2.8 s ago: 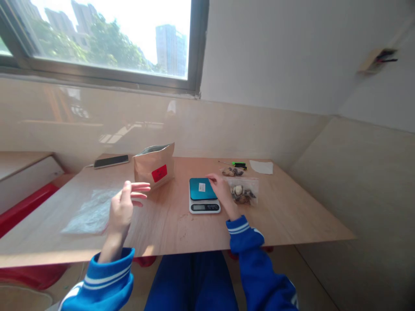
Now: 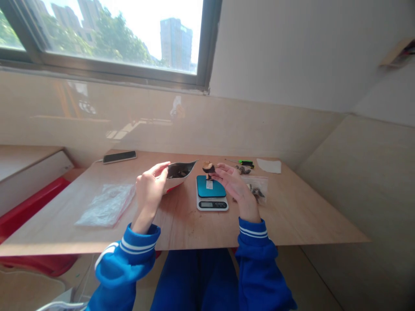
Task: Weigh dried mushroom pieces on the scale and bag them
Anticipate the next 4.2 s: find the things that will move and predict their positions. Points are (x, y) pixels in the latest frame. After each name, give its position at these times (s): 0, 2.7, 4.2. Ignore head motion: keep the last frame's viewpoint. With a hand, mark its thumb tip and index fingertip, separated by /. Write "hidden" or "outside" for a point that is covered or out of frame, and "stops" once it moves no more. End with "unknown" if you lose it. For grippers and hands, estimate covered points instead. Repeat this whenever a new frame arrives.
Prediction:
brown paper pouch with red label: (174, 175) (178, 185) (176, 178)
handful of dried mushroom pieces: (209, 168) (212, 185) (212, 185)
left hand: (166, 169)/(170, 163) (177, 184)/(178, 185) (167, 174)/(167, 174)
right hand: (216, 170)/(217, 166) (161, 182)/(160, 179) (236, 198)/(232, 197)

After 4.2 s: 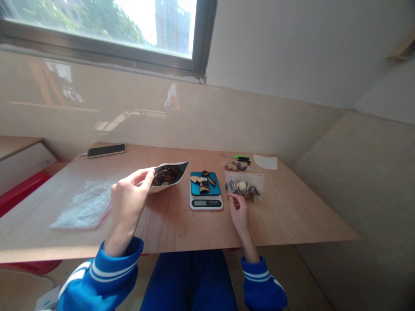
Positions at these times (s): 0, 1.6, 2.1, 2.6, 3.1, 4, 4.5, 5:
brown paper pouch with red label: (165, 177) (165, 184) (169, 181) (168, 179) (168, 179) (170, 184) (162, 188) (161, 188)
left hand: (154, 171)/(155, 171) (165, 196)/(165, 191) (160, 180)/(159, 179) (155, 176)/(154, 174) (155, 177)/(153, 175) (160, 185)/(156, 182) (168, 204)/(165, 197) (163, 201)/(160, 195)

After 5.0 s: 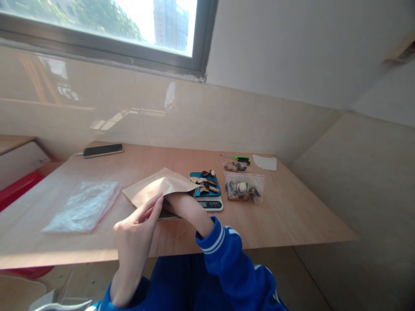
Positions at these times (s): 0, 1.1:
right hand: (151, 188)/(149, 192) (232, 213)/(225, 209)

